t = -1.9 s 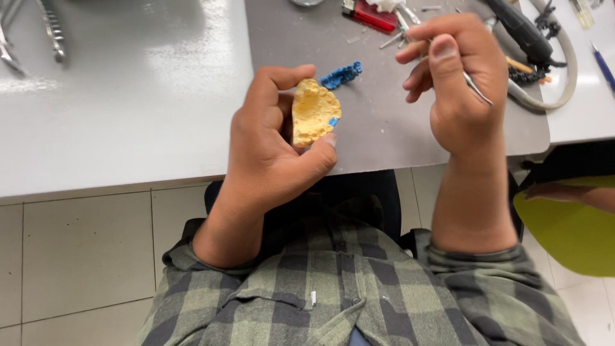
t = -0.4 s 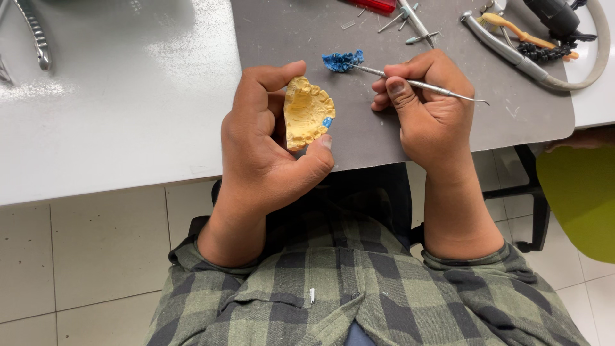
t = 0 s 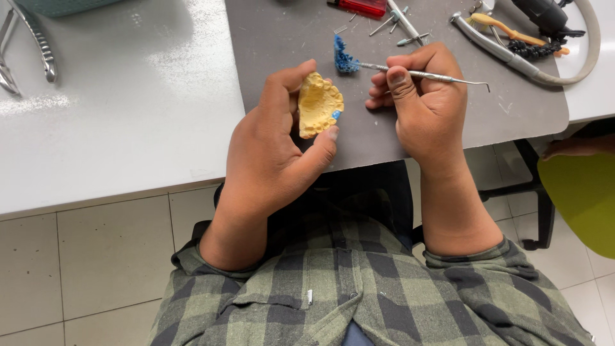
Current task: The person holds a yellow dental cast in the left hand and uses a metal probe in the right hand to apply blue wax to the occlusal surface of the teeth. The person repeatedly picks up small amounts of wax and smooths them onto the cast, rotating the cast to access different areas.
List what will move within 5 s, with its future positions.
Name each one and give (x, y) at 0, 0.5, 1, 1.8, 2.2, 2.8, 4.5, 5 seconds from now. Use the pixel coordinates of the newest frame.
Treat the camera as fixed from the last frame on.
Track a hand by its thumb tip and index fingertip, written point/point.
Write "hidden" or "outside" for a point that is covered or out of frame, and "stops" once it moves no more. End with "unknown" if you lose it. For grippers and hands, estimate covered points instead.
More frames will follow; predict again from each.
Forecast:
yellow dental cast: (319, 106) (313, 92) (308, 105) (307, 109) (308, 109) (279, 94) (309, 122) (313, 117)
metal dental probe: (421, 74) (503, 24) hidden hidden hidden outside hidden hidden
lump of blue wax: (343, 57) (329, 54) stops
left hand: (332, 131)/(306, 64) (330, 131)/(292, 46) (333, 143)/(291, 44) (329, 145)/(294, 51) (330, 146)/(295, 51) (302, 125)/(261, 46) (329, 154)/(302, 70) (333, 151)/(305, 64)
right hand: (392, 68)/(394, 70) (474, 27)/(474, 27) outside outside outside outside outside unknown

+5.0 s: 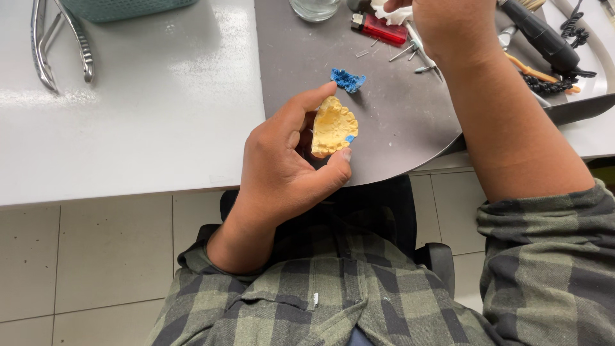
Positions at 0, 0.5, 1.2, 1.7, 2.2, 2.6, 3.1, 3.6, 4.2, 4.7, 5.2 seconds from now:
yellow dental cast: (334, 127) (330, 122) (346, 136) (344, 136) (346, 134) (346, 134) (347, 132) stops
left hand: (347, 152)/(331, 89) (343, 151)/(330, 85) (346, 155)/(350, 100) (346, 152)/(348, 106) (348, 151)/(348, 104) (348, 150)/(349, 103) stops

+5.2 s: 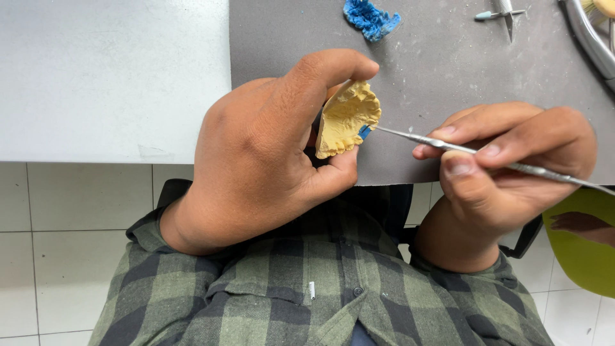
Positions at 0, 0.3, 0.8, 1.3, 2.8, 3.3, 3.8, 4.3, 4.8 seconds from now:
yellow dental cast: (349, 118) (348, 120) (355, 113) (357, 109) (363, 107) (362, 106) (360, 99) (357, 107) (360, 110)
metal dental probe: (496, 160) (500, 86) (505, 101) (515, 98) hidden hidden hidden (515, 151) (507, 155)
lump of blue wax: (371, 19) (371, 19) (403, 24) (414, 22) (399, 35) stops
left hand: (352, 136)/(356, 74) (353, 143)/(363, 64) (364, 143)/(371, 55) (364, 137)/(370, 56) (368, 145)/(381, 44) (365, 143)/(379, 44) (365, 140)/(383, 33) (345, 133)/(384, 52) (347, 132)/(383, 60)
right hand: (467, 147)/(504, 134) (484, 82)/(495, 77) (482, 73)/(485, 80) (487, 65)/(486, 68) unknown

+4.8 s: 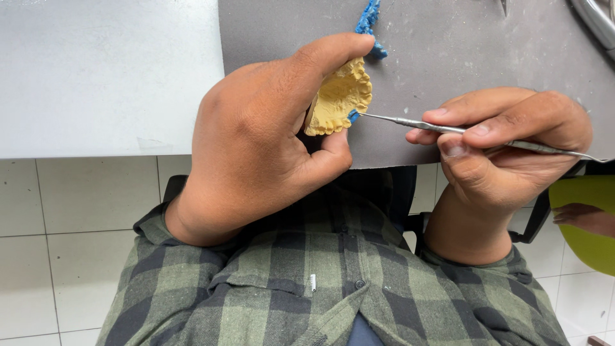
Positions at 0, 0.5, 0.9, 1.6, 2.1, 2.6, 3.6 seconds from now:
yellow dental cast: (341, 98) (341, 98) (341, 98) (341, 98) (340, 98) (330, 89) (324, 82)
metal dental probe: (484, 136) (485, 138) (485, 140) (486, 141) (486, 139) (499, 82) (478, 84)
lump of blue wax: (370, 26) (370, 26) (370, 26) (370, 26) (370, 26) (370, 26) (366, 52)
left hand: (332, 120)/(357, 49) (335, 120)/(355, 52) (337, 121)/(354, 51) (336, 120)/(354, 51) (335, 119)/(353, 50) (324, 125)/(338, 39) (324, 119)/(326, 33)
right hand: (453, 134)/(477, 119) (450, 135)/(472, 123) (452, 137)/(474, 125) (453, 137)/(474, 126) (458, 135)/(479, 124) (477, 71)/(498, 76) (437, 68)/(457, 85)

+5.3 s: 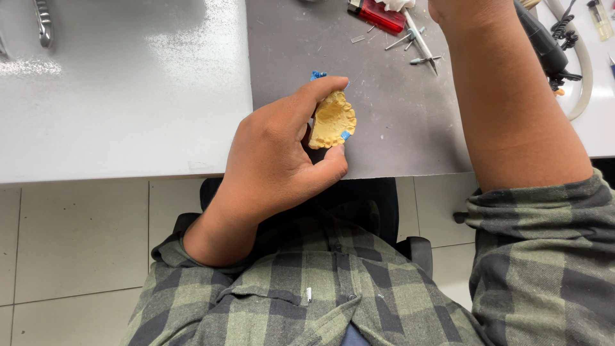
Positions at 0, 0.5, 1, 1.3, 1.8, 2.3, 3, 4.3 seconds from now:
yellow dental cast: (332, 120) (332, 118) (337, 121) (334, 127) (334, 129) (334, 129) (332, 125) (339, 138)
metal dental probe: hidden hidden (474, 102) (441, 138) (440, 144) (440, 145) (446, 138) (450, 127)
left hand: (338, 150)/(340, 81) (338, 147)/(340, 77) (336, 149)/(343, 84) (333, 149)/(340, 90) (332, 146)/(338, 97) (334, 144)/(337, 98) (335, 150)/(335, 85) (354, 150)/(342, 110)

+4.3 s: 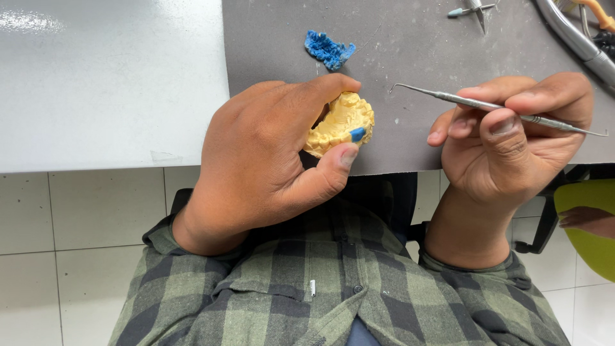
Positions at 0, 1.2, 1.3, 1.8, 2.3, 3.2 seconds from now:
yellow dental cast: (342, 126) (340, 119) (340, 119) (340, 119) (281, 79) (302, 75)
metal dental probe: (500, 110) (486, 138) (486, 137) (481, 137) (468, 79) (461, 71)
lump of blue wax: (329, 50) (329, 50) (329, 50) (329, 50) (329, 50) (352, 69)
left hand: (360, 145)/(349, 87) (357, 137)/(333, 74) (357, 137)/(335, 71) (359, 136)/(339, 69) (315, 106)/(262, 38) (333, 105)/(285, 26)
right hand: (507, 119)/(519, 99) (468, 140)/(492, 120) (469, 140)/(493, 120) (471, 135)/(493, 115) (445, 68)/(462, 73) (421, 58)/(439, 59)

